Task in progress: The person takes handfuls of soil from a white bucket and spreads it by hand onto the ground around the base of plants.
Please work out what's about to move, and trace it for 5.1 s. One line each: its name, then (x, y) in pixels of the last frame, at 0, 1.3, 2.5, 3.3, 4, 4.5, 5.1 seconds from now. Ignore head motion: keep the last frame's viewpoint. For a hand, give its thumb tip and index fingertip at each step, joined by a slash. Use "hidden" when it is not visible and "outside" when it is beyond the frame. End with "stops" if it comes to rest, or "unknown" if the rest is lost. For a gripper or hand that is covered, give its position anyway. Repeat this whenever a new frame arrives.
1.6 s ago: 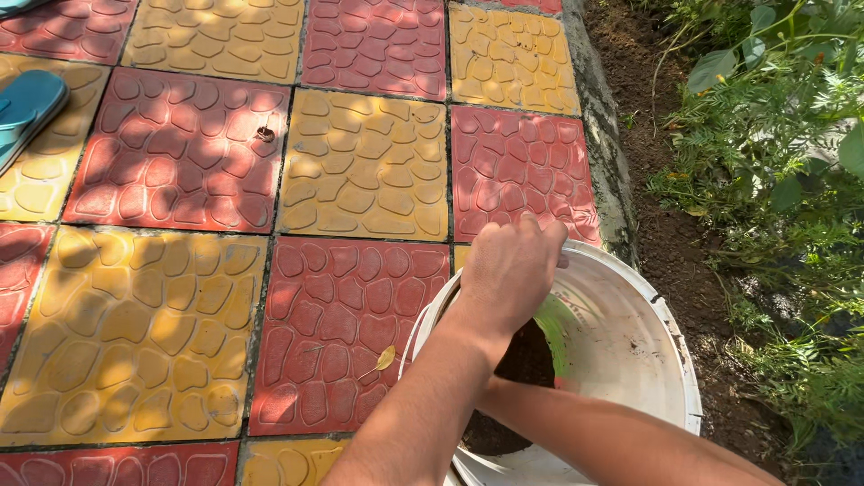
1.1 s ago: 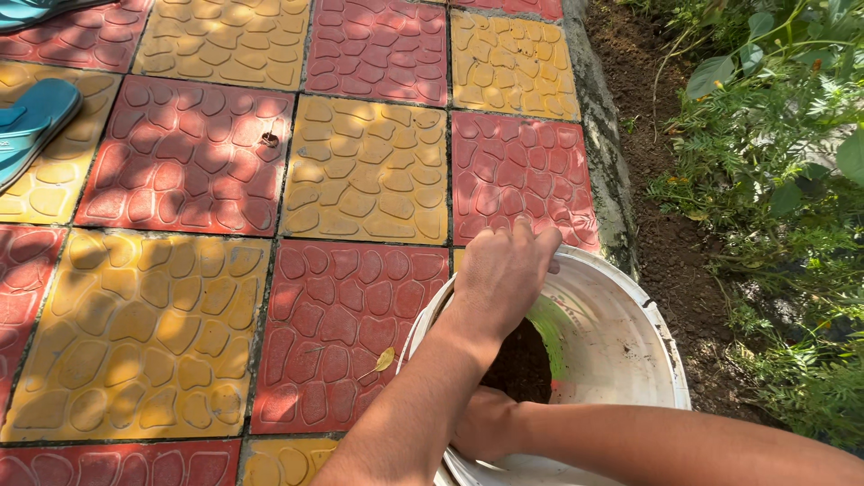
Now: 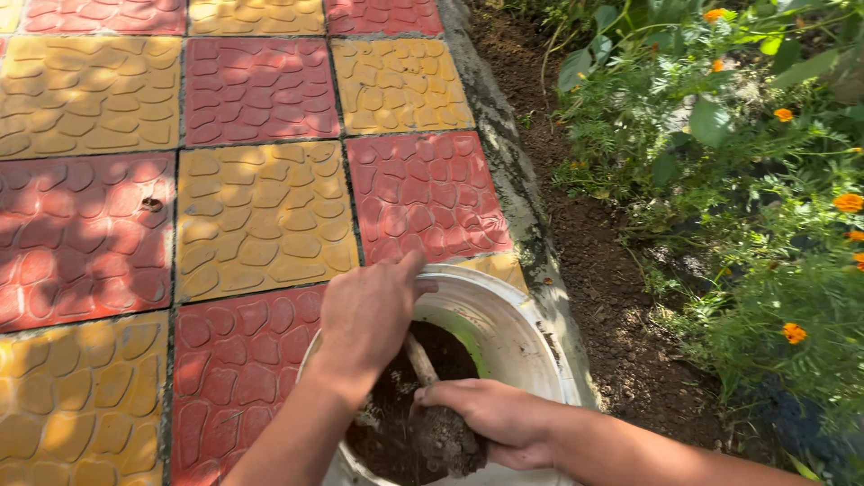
white plastic bucket: (439, 385) (388, 192) (416, 186) (412, 195) (407, 202) (420, 213) (418, 210)
short wooden stick: (421, 362) (628, 197) (600, 222) stops
handful of dark soil: (445, 435) (589, 223) (591, 295) hidden hidden hidden hidden
left hand: (435, 284)/(411, 277) (506, 162)/(499, 167) (529, 160)/(521, 168) (529, 167)/(522, 172) (534, 165)/(525, 169) (356, 170)/(361, 117) (341, 152)/(352, 142)
right hand: (417, 400)/(407, 417) (601, 201)/(601, 205) (586, 272)/(601, 281) (602, 264)/(594, 262) (598, 188)/(612, 174) (533, 121)/(532, 110) (411, 307)/(441, 265)

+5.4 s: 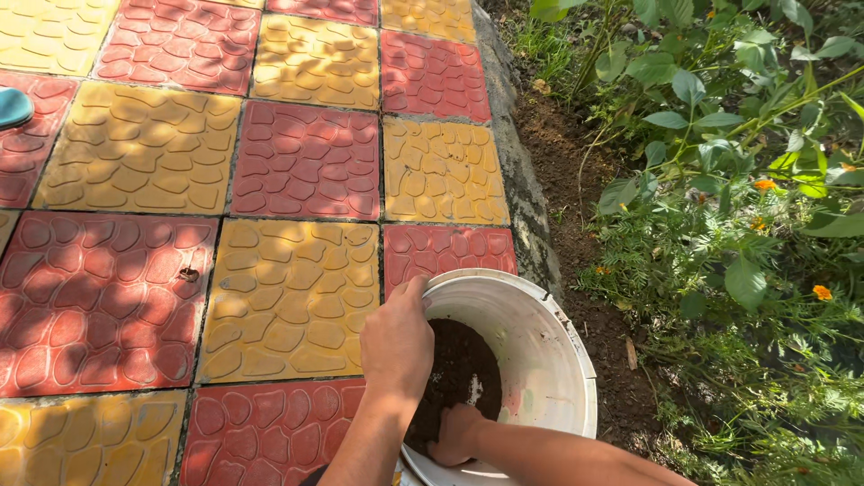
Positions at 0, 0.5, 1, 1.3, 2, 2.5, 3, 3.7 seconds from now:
white plastic bucket: (483, 378) (483, 382) (489, 376) (483, 279) (462, 167) (452, 121) (464, 74) (464, 74)
handful of dark soil: hidden hidden (523, 354) (540, 269) (485, 160) (474, 137) (614, 230) hidden
left hand: (408, 315)/(427, 290) (416, 305)/(415, 293) (429, 294)/(423, 285) (415, 217)/(409, 205) (398, 120)/(385, 121) (426, 69)/(431, 49) (548, 162)/(546, 167) (486, 198)/(490, 198)
right hand: (425, 445)/(448, 419) (416, 441)/(420, 446) (494, 326)/(493, 331) (517, 241)/(516, 253) (479, 139)/(473, 144) (465, 113)/(458, 120) (614, 210)/(603, 219) (604, 287)/(616, 305)

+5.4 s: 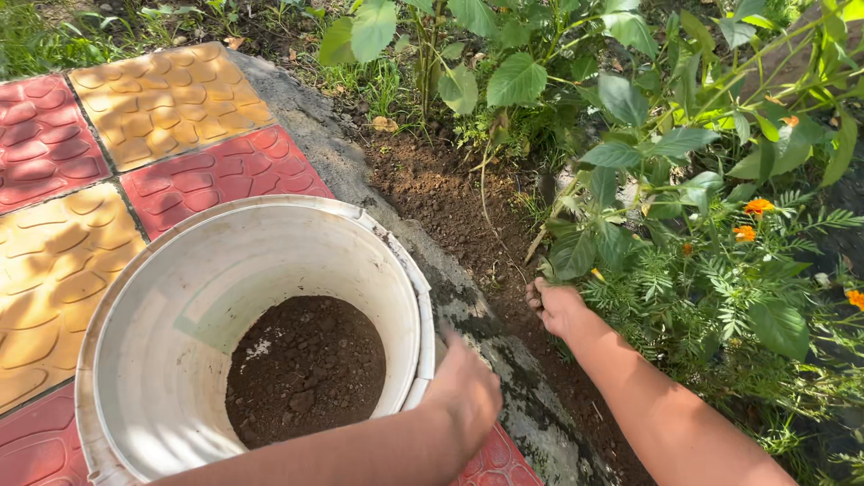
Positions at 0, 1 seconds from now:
white plastic bucket: (257, 344) (262, 327)
left hand: (470, 450)/(474, 401) (385, 213)/(359, 218)
right hand: (537, 283)/(532, 287) (503, 203)/(509, 193)

